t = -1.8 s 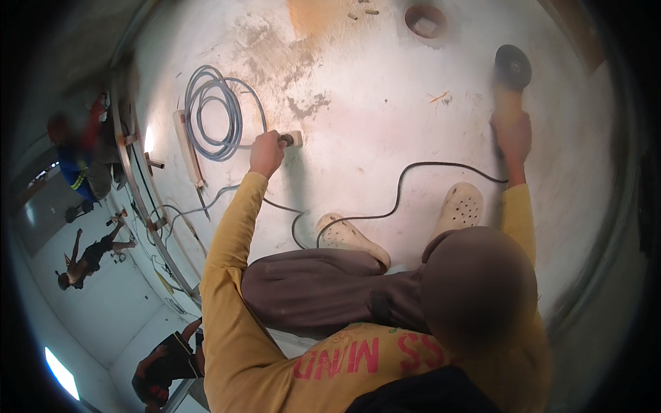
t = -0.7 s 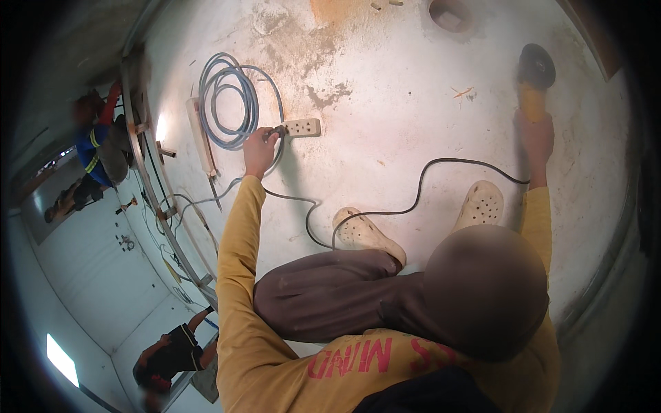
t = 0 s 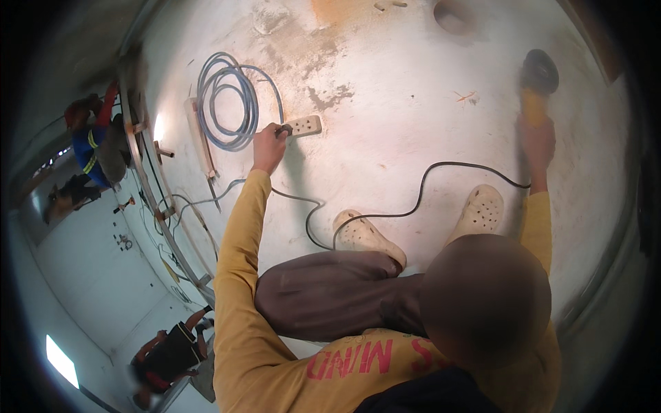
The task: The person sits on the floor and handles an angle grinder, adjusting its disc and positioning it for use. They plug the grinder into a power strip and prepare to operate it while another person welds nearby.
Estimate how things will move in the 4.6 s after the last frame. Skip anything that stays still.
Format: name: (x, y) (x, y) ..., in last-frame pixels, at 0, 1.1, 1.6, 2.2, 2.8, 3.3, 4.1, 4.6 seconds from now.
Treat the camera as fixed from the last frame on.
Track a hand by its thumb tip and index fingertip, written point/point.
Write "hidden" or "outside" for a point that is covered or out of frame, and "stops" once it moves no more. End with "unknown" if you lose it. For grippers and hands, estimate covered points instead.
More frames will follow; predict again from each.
yellow angle grinder: (535, 108) (424, 96) (384, 96) (416, 93) (420, 94) (415, 99) (496, 107) (545, 115)
dark grinder disc: (541, 71) (400, 44) (338, 59) (368, 51) (378, 51) (374, 53) (502, 57) (557, 78)
metal grinder lock nut: hidden (401, 41) (337, 55) (370, 49) (378, 48) (374, 50) (506, 57) (559, 79)
left hand: (285, 132)/(281, 129) (440, 97)/(442, 87) (397, 83)/(392, 80) (424, 78)/(420, 80) (428, 82)/(424, 85) (427, 89)/(422, 88) (480, 125)/(468, 112) (293, 113)/(278, 110)
right hand: (521, 117)/(540, 120) (450, 132)/(453, 103) (448, 138)/(448, 132) (477, 128)/(471, 127) (480, 137)/(475, 137) (475, 147)/(468, 138) (484, 139)/(495, 123) (531, 129)/(549, 128)

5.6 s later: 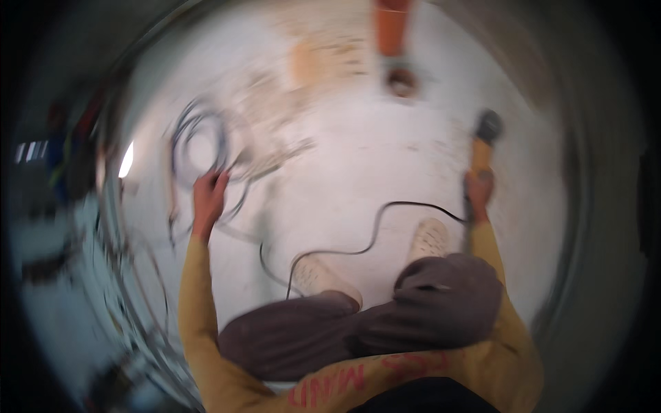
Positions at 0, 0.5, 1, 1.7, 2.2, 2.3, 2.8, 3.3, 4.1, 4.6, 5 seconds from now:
yellow angle grinder: (480, 161) (473, 158) (483, 158) (493, 146) (483, 135) (489, 146) (516, 207) (537, 304) hidden hidden hidden
dark grinder disc: (491, 125) (481, 123) (493, 123) (505, 114) (462, 102) (456, 120) (416, 168) (380, 282) hidden hidden hidden
metal grinder lock nut: (484, 122) (483, 123) hidden hidden hidden (456, 119) (411, 167) (372, 280) hidden hidden hidden
black power plug with cord: (242, 158) (289, 159) (321, 181) (323, 173) (299, 201) (264, 198) hidden hidden hidden hidden hidden
left hand: (227, 173)/(226, 177) (281, 174)/(281, 164) (332, 207)/(329, 207) (311, 186)/(318, 182) (295, 211)/(305, 215) (290, 221)/(300, 224) (299, 399)/(279, 383) outside unknown
right hand: (466, 171)/(482, 168) (462, 167)/(480, 167) (468, 159)/(476, 158) (489, 140)/(485, 146) (483, 148)/(490, 148) (495, 164)/(505, 155) (542, 259)/(560, 225) (549, 362)/(573, 277) unknown

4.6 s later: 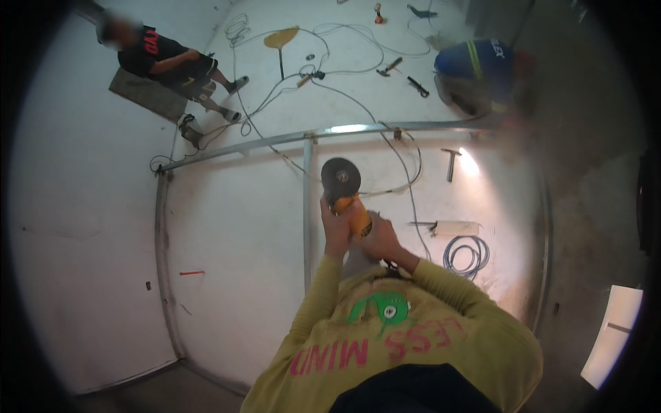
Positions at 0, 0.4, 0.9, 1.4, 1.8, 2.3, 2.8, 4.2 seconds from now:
yellow angle grinder: (352, 213) (329, 155) (338, 79) (349, 43) (351, 40) (334, 32) (324, 19) outside
dark grinder disc: (341, 178) (327, 120) (347, 58) (362, 27) hidden hidden hidden hidden
metal grinder lock nut: (342, 177) (327, 119) hidden hidden hidden hidden hidden hidden
black power plug with cord: hidden hidden (321, 57) (339, 24) hidden hidden hidden hidden
left hand: (358, 203)/(336, 187) (334, 140)/(312, 129) (348, 74)/(331, 63) (357, 39)/(343, 30) (359, 34)/(348, 28) (344, 28)/(340, 24) (329, 14)/(324, 12) (316, 2)/(307, 7)
right hand: (352, 239)/(364, 220) (338, 165)/(345, 158) (344, 44)/(350, 49) (356, 21)/(363, 27) (354, 23)/(360, 26) (341, 15)/(349, 20) (326, 5)/(335, 9) outside

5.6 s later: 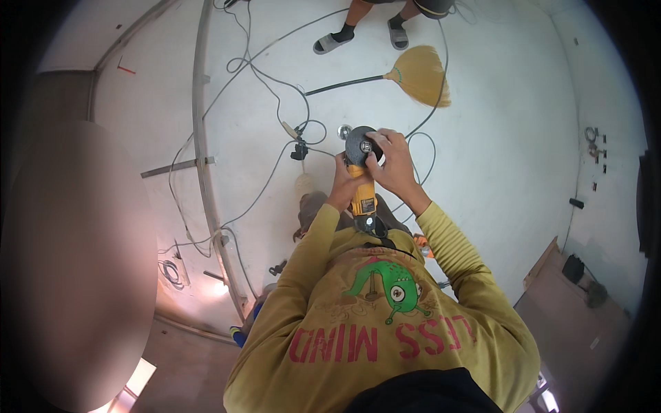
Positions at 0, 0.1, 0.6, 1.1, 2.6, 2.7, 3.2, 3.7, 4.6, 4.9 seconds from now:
yellow angle grinder: (362, 188) (360, 188) (354, 185) (350, 188) (324, 186) (324, 181) (331, 163) (318, 159) (316, 150) (322, 146)
dark grinder disc: (365, 146) (359, 147) (349, 145) (346, 147) (311, 146) (314, 141) (317, 125) (293, 109) (291, 102) (302, 101)
metal grinder lock nut: (366, 147) (360, 147) (354, 145) (350, 148) hidden hidden hidden (376, 163) hidden hidden
left hand: (371, 176)/(353, 155) (370, 173)/(351, 154) (364, 172)/(346, 151) (359, 176)/(344, 153) (331, 174)/(324, 144) (332, 174)/(326, 147) (338, 157)/(327, 132) (319, 140)/(309, 117) (318, 133)/(305, 108) (327, 132)/(309, 110)
right hand: (367, 154)/(370, 137) (362, 154)/(363, 138) (353, 154)/(354, 137) (358, 159)/(347, 144) (325, 163)/(318, 144) (321, 156)/(323, 135) (328, 139)/(323, 125) (375, 153)/(365, 149) (364, 182)/(351, 175) (369, 156)/(362, 153)

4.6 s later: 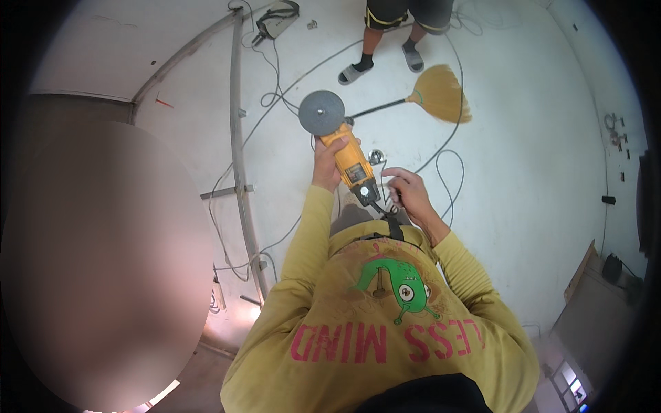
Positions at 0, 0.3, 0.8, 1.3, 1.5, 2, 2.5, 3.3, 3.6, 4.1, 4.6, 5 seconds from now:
yellow angle grinder: (347, 157) (352, 155) (309, 146) (312, 150) (332, 153) (336, 184) (376, 215) (353, 184) (354, 137) (434, 104) (534, 104) (583, 168)
dark grinder disc: (321, 113) (331, 113) (274, 110) (285, 113) (281, 132) (344, 122) (383, 156) (387, 153) (387, 153) hidden hidden hidden
metal grinder lock nut: hidden hidden hidden hidden hidden hidden hidden hidden hidden hidden (564, 141) (602, 191)
black power plug with cord: hidden hidden hidden hidden hidden hidden (372, 197) (366, 155) (403, 148) (469, 138) hidden hidden
left hand: (347, 140)/(335, 122) (355, 140)/(339, 125) (304, 130)/(291, 120) (311, 134)/(291, 122) (334, 141)/(313, 123) (337, 179)/(326, 170) (378, 209)/(372, 210) (356, 176)/(358, 171) (366, 124)/(363, 117) (447, 105)/(444, 94) (542, 115)/(550, 108) (584, 180)/(592, 176)
right hand: (392, 183)/(380, 178) (394, 159)/(388, 158) (362, 145)/(348, 152) (297, 134)/(309, 91) (297, 145)/(302, 102) (356, 126)/(366, 129) (386, 158)/(390, 166) (429, 207)/(427, 207) (460, 222)/(456, 225) (456, 180)/(449, 180) (567, 141)/(564, 142) (599, 190)/(603, 194)

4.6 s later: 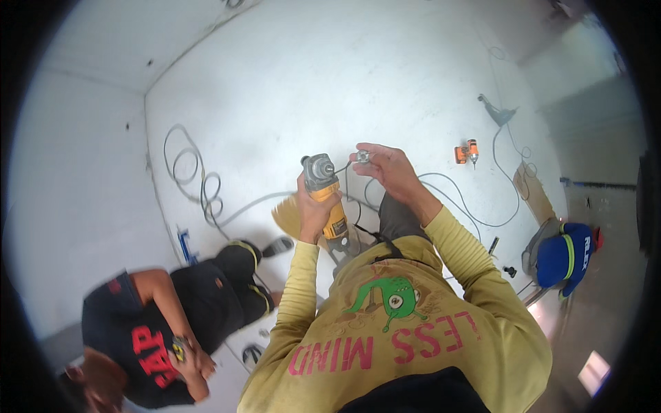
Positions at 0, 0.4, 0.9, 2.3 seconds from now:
yellow angle grinder: (329, 204) (363, 90) outside outside
metal grinder lock nut: (362, 157) (383, 53) outside outside
left hand: (340, 192)/(316, 169) (377, 85)/(359, 63) outside outside
right hand: (364, 158)/(357, 149) (386, 61)/(384, 49) outside outside

